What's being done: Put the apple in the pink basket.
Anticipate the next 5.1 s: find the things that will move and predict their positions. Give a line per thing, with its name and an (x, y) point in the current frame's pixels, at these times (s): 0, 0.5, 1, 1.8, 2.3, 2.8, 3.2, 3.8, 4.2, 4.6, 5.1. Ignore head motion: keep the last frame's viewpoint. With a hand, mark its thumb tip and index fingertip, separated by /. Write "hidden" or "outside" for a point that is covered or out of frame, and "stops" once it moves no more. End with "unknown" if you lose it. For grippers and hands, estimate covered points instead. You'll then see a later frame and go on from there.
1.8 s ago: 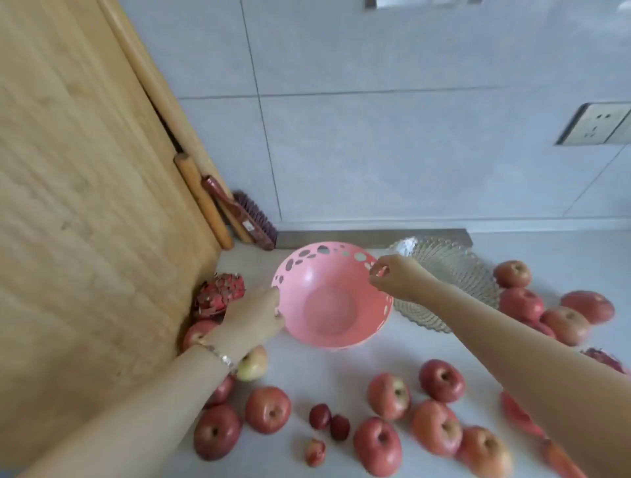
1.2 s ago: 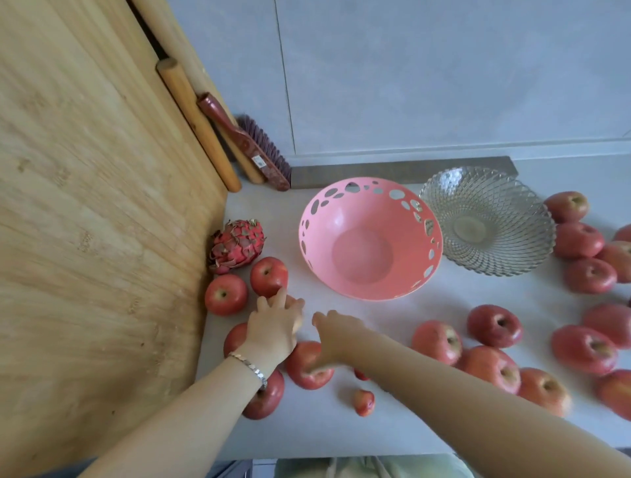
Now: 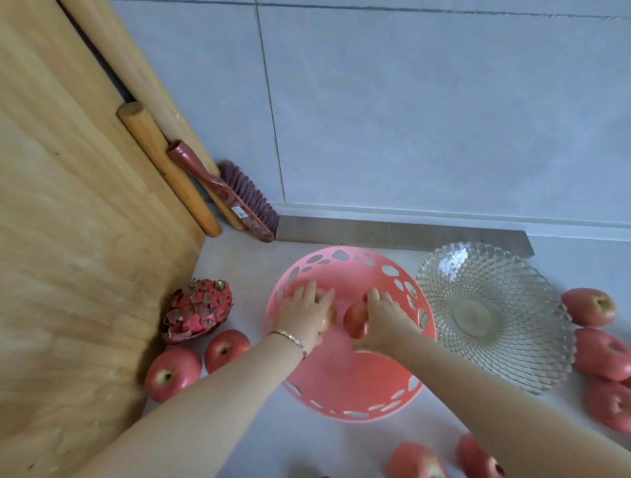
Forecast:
pink perforated basket: (350, 333) (352, 339) (349, 389) (348, 383) stops
yellow-green apple: (319, 313) (315, 314) (315, 314) (316, 347) (313, 362) (307, 360) stops
small red apple: (361, 319) (364, 314) (367, 353) (355, 345) (360, 354) stops
pink apple with greenish top: (415, 464) (415, 464) (415, 464) (415, 464) (415, 464) (411, 467) (478, 460) (406, 401) (359, 411) (360, 439) (370, 441)
red apple: outside outside outside outside outside outside outside (321, 382) (294, 405) (319, 406) (378, 391)
left hand: (316, 333)/(330, 286) (266, 324)/(269, 284) (286, 373)/(284, 312) (316, 375)/(320, 322) (330, 380)/(329, 328) outside outside (348, 444)/(330, 367) (310, 456)/(301, 378) (333, 452)/(325, 376) (300, 378)/(308, 341)
right hand: (350, 347)/(365, 303) (349, 329)/(372, 291) (358, 381)/(379, 334) (345, 371)/(363, 317) (359, 356)/(372, 331) outside/(411, 460) outside/(481, 436) (382, 426)/(406, 363) (344, 429)/(360, 382) (339, 448)/(355, 356) (360, 438)/(377, 362)

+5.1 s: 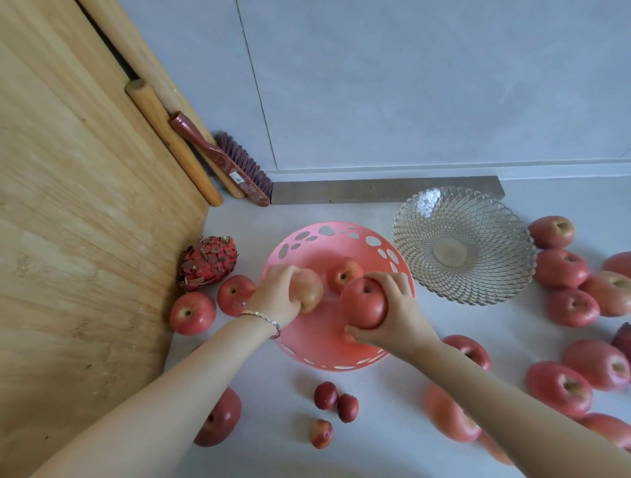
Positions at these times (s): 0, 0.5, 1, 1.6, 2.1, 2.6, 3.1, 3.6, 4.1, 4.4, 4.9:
yellow-green apple: (304, 290) (313, 279) stops
pink apple with greenish top: (350, 319) (355, 306) (355, 306) (355, 306) (351, 311) (367, 317) (359, 315) stops
red apple: (363, 303) (376, 297) (304, 314) (307, 317) (317, 317) stops
dark red apple: (466, 355) (466, 355) (466, 355) (466, 355) (466, 355) (466, 355) (459, 352) (428, 343) (374, 326) (334, 293) (332, 237)
large salmon-pink apple: (452, 413) (452, 413) (452, 413) (452, 413) (452, 413) (452, 413) (452, 413) (452, 413) (449, 404) (451, 300) (401, 279)
left hand: (298, 300)/(303, 273) (313, 301)/(317, 252) (308, 284)/(321, 251) (313, 273)/(314, 253) (318, 278)/(305, 255) (343, 312)/(324, 258) (346, 306)/(347, 286) (440, 376)/(447, 298) (393, 358)/(378, 296) (357, 321)/(335, 268) (350, 255)/(327, 224)
right hand: (349, 334)/(360, 277) (361, 327)/(372, 276) (298, 335)/(296, 284) (310, 340)/(314, 307) (331, 326)/(343, 287) (364, 339)/(376, 300) (433, 362)/(454, 334) (404, 324)/(406, 320) (435, 430)/(438, 377) (434, 324)/(457, 273) (387, 304)/(402, 257)

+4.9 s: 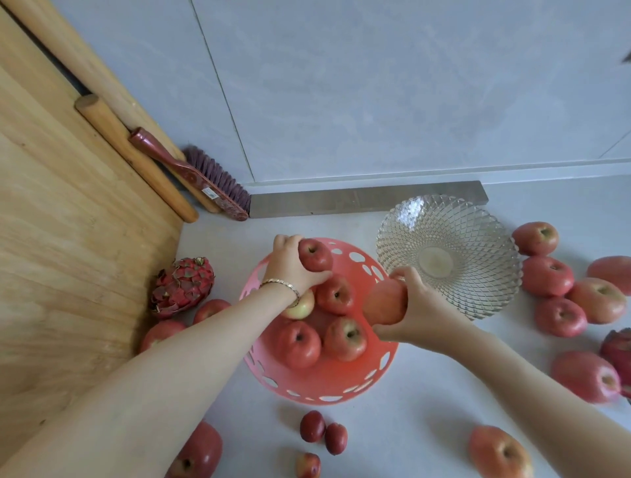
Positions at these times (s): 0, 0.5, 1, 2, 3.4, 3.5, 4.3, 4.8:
large salmon-pink apple: (385, 303) (373, 293) (365, 309) (377, 307) (367, 316) (367, 316) (366, 307) (365, 310)
orange-yellow apple: (500, 454) (500, 454) (500, 454) (494, 456) (345, 265) (343, 268) (352, 262) (350, 263)
left hand: (332, 274)/(307, 242) (322, 281)/(316, 234) (334, 319)/(332, 292) (389, 330)/(383, 273) (320, 276)/(320, 242) (317, 278)/(319, 246) (354, 283)/(362, 253) (328, 286)/(342, 250)
right hand: (371, 332)/(385, 277) (366, 324)/(361, 264) (356, 333)/(358, 290) outside/(464, 405) (331, 283)/(338, 240) (331, 283)/(336, 240) (359, 353)/(373, 298) (343, 325)/(360, 275)

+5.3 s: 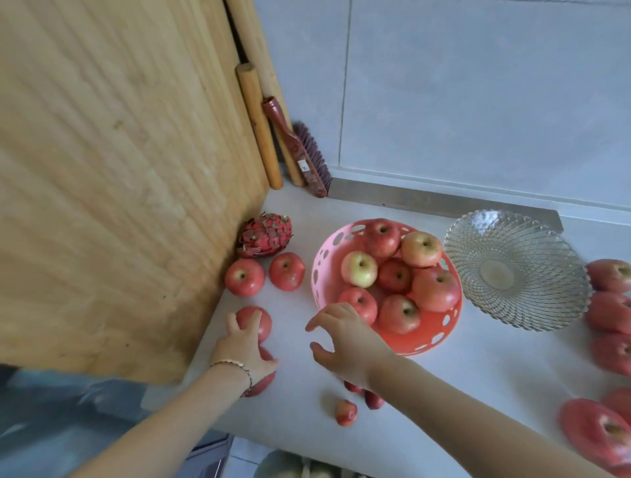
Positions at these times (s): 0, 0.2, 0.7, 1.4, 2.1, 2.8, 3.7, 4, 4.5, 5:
red apple: (252, 323) (251, 325) (254, 318) (300, 257) (337, 269) (337, 279) stops
deep red apple: (258, 375) (258, 375) (266, 360) (333, 281) (365, 229) (342, 253) (346, 244) stops
red apple: (287, 271) (287, 271) (287, 271) (287, 271) (287, 271) (287, 271) (298, 240) (351, 273) (382, 327) (381, 324)
left hand: (280, 355)/(258, 312) (269, 340)/(261, 306) (273, 332)/(258, 307) (311, 248)/(305, 246) (356, 246)/(339, 242) (342, 297)/(333, 251) (317, 259)/(299, 214) (357, 303)/(348, 207) (343, 313)/(352, 291) (272, 283)/(258, 252)
right hand: (309, 340)/(303, 322) (276, 383)/(284, 342) (247, 387)/(269, 340) (321, 303)/(326, 262) (352, 246)/(359, 199) (352, 263)/(325, 221) (352, 254)/(332, 210) (351, 310)/(333, 231) (367, 356)/(370, 296) (360, 331)/(370, 295)

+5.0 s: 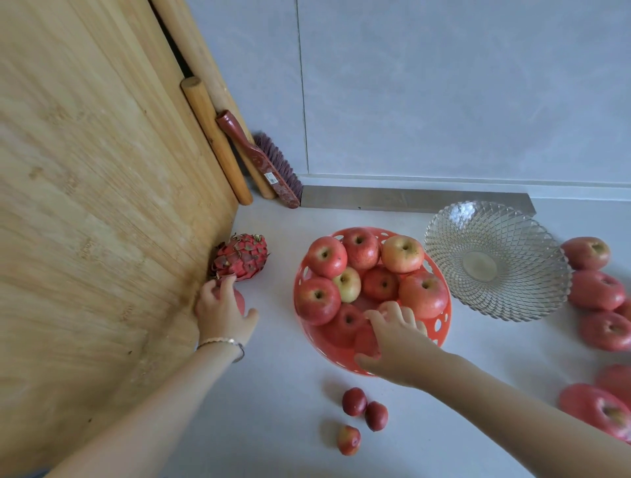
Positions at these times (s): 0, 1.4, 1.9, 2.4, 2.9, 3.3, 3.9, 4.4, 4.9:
red apple: (373, 340) (393, 346) (372, 350) (372, 351) (376, 351) (366, 348) stops
pinkish-red apple: (226, 303) (453, 324) (405, 336) (401, 335) (414, 336) stops
small dark red plum: (354, 401) (354, 401) (354, 401) (354, 401) (354, 401) (354, 401) (343, 401) (322, 351) (301, 299)
small dark red plum: (376, 416) (376, 416) (376, 416) (376, 416) (376, 416) (377, 415) (418, 403) (398, 274) (380, 290)
small red-yellow plum: (348, 440) (348, 440) (348, 440) (348, 440) (348, 440) (349, 438) (347, 436) (337, 286) (322, 317)
left hand: (252, 311)/(233, 280) (403, 362)/(394, 319) (365, 369)/(379, 330) (367, 366)/(381, 327) (385, 366)/(376, 309) (354, 459)/(360, 436) (371, 471)/(360, 429) (364, 307)/(353, 280) (344, 334)/(332, 308)
right hand: (352, 353)/(357, 312) (429, 358)/(439, 290) (407, 360)/(383, 315) (389, 370)/(384, 323) (404, 348)/(401, 307) (379, 426)/(372, 383) (412, 418)/(402, 391) (389, 287)/(382, 267) (366, 300)/(358, 289)

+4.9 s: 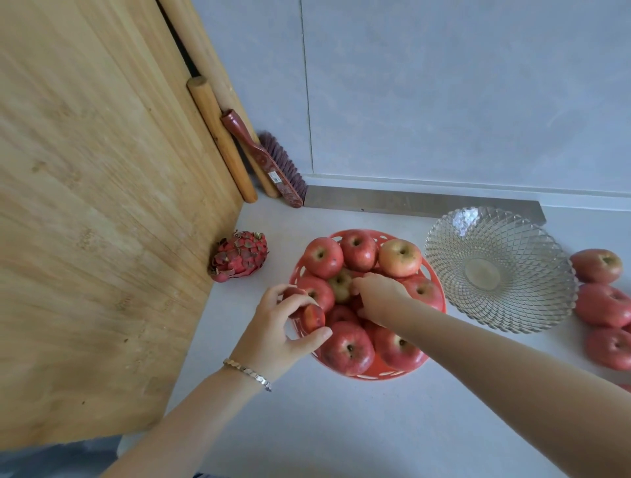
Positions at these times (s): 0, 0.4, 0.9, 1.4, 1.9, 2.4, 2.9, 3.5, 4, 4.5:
red apple: (347, 348) (347, 348) (347, 348) (347, 348) (347, 348) (347, 348) (341, 343) (336, 338) (337, 346) (347, 348)
small dark red plum: (293, 299) (288, 303) (280, 296) (276, 320) (281, 321) (302, 327) (305, 334) stops
small dark red plum: (372, 293) (359, 303) stops
small red-yellow plum: (313, 317) (309, 324) (325, 300) hidden hidden hidden hidden hidden hidden hidden
left hand: (329, 335)/(322, 309) (327, 344)/(318, 315) (321, 329)/(309, 301) (290, 327)/(283, 301) (295, 329)/(288, 305) (314, 343)/(314, 308) (270, 331)/(282, 303) (314, 343)/(305, 317) (315, 347)/(310, 337) (254, 271)/(240, 246)
right hand: (360, 303)/(353, 291) (362, 290)/(358, 283) (309, 310)/(312, 285) (314, 378)/(309, 353) (324, 385)/(314, 361) (305, 318)/(299, 312) (311, 372)/(305, 343) (309, 346)/(316, 309) (321, 361)/(322, 320) (330, 310)/(323, 297)

